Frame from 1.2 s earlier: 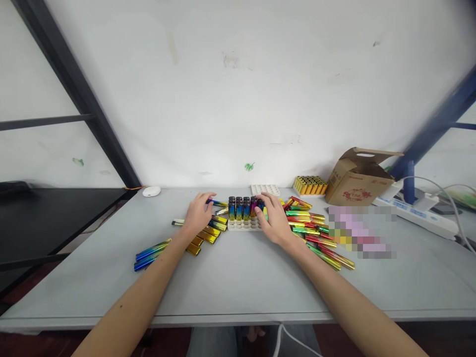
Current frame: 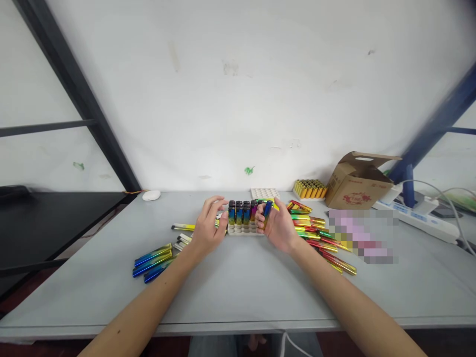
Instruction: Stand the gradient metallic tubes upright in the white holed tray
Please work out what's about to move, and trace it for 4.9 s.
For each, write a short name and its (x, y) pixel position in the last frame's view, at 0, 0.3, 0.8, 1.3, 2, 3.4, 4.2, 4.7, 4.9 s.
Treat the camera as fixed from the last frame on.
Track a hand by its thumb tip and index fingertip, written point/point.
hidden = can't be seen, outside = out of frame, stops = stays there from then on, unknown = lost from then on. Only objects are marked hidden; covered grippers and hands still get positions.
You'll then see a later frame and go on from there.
blue-gold gradient metallic tube: (268, 209) (269, 211) (268, 212) (263, 209) (254, 211) (254, 212) hidden hidden hidden
blue-gold gradient metallic tube: hidden hidden hidden hidden hidden (222, 232) (239, 224) (250, 220) (256, 216)
left hand: (224, 214)/(228, 204) (226, 214)/(232, 207) (234, 221)/(235, 202) (232, 219)/(230, 201) (220, 211)/(222, 208) (231, 241)/(224, 237) (237, 218)/(239, 221) (251, 239)/(248, 236) (248, 236)/(247, 236)
right hand: (272, 198)/(263, 211) (271, 200)/(269, 213) (270, 202)/(268, 215) (264, 202)/(258, 202) (256, 216)/(256, 209) (261, 213)/(253, 211) (237, 237)/(237, 233) (249, 220)/(242, 218) (256, 211)/(248, 210)

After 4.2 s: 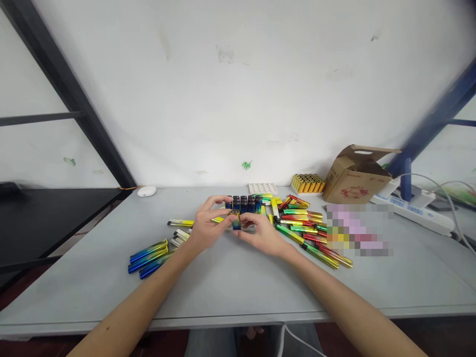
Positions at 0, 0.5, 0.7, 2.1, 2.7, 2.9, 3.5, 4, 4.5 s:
blue-gold gradient metallic tube: (236, 219) (246, 215) (252, 211) (271, 209) (270, 203) (265, 202) (258, 208) stops
left hand: (233, 214)/(235, 216) (248, 234)/(245, 231) (245, 232)/(244, 231) (225, 213)/(231, 207) (222, 211)/(227, 213) (217, 207)/(217, 218) (217, 208)/(219, 208) (221, 211)/(221, 206) (153, 247)/(156, 245)
right hand: (233, 232)/(234, 229) (245, 215)/(239, 213) (252, 206)/(244, 205) (273, 196)/(268, 212) (272, 190)/(260, 198) (264, 197)/(259, 197) (259, 211)/(257, 205) (263, 206)/(258, 202) (263, 207)/(259, 205)

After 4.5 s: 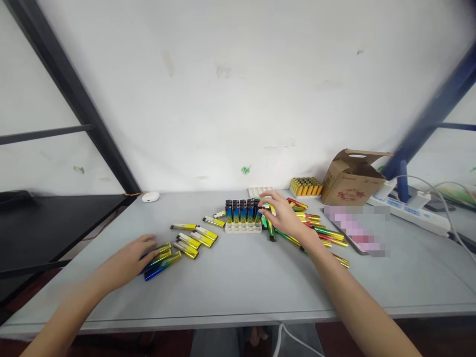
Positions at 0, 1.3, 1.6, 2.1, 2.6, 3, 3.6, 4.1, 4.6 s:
blue-gold gradient metallic tube: (154, 253) (238, 213) (263, 202) (269, 202) (270, 204) (261, 208) (241, 216) (230, 215) (228, 215)
left hand: (158, 250)/(160, 248) (237, 220)/(232, 207) (227, 214)/(230, 210) (226, 216)/(229, 214) (227, 216)/(231, 215) (229, 217)/(233, 214) (237, 221)/(237, 220) (229, 220)/(231, 217) (226, 216)/(228, 211)
right hand: (262, 210)/(258, 208) (249, 224)/(241, 211) (262, 207)/(258, 203) (267, 195)/(267, 197) (275, 192)/(274, 208) (266, 198)/(258, 207) (240, 225)/(242, 206) (249, 215)/(247, 206) (261, 204)/(257, 203)

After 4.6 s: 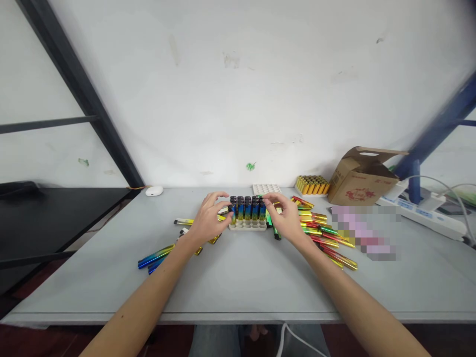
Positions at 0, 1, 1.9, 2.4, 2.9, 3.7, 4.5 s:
blue-gold gradient metallic tube: (156, 257) (156, 257) (156, 257) (161, 253) (172, 226) (210, 201) (252, 211)
blue-gold gradient metallic tube: (158, 265) (158, 265) (158, 265) (167, 257) (177, 226) hidden (203, 210)
left hand: (230, 212)/(233, 207) (228, 213)/(231, 209) (192, 237)/(192, 224) (174, 255)/(159, 259) (179, 231)/(171, 233) (215, 194)/(213, 198) (251, 219)/(246, 218)
right hand: (267, 201)/(263, 200) (272, 200)/(266, 198) (257, 215)/(256, 198) (258, 213)/(257, 198) (259, 212)/(257, 199) (263, 208)/(260, 196) (255, 211)/(254, 204)

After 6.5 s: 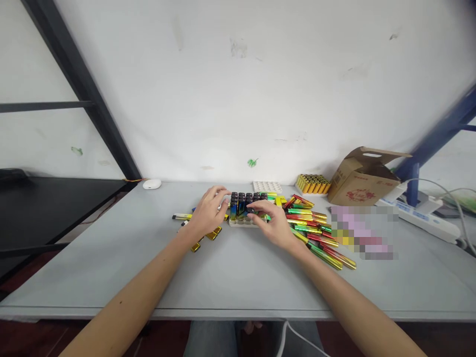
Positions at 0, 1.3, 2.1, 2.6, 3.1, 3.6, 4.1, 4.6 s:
blue-gold gradient metallic tube: hidden (204, 207) (241, 204) (271, 206) (283, 200) (284, 202) (261, 206) (248, 208)
left hand: (227, 201)/(233, 195) (200, 213)/(198, 212) (235, 207)/(244, 198) (231, 210)/(238, 198) (227, 204)/(234, 202) (228, 204)/(234, 204) (229, 204)/(235, 204) (234, 210)/(239, 204)
right hand: (250, 214)/(246, 209) (248, 220)/(244, 198) (248, 221)/(248, 198) (265, 208)/(259, 210) (286, 187)/(279, 203) (285, 190)/(283, 207) (262, 206)/(259, 201) (254, 214)/(253, 206)

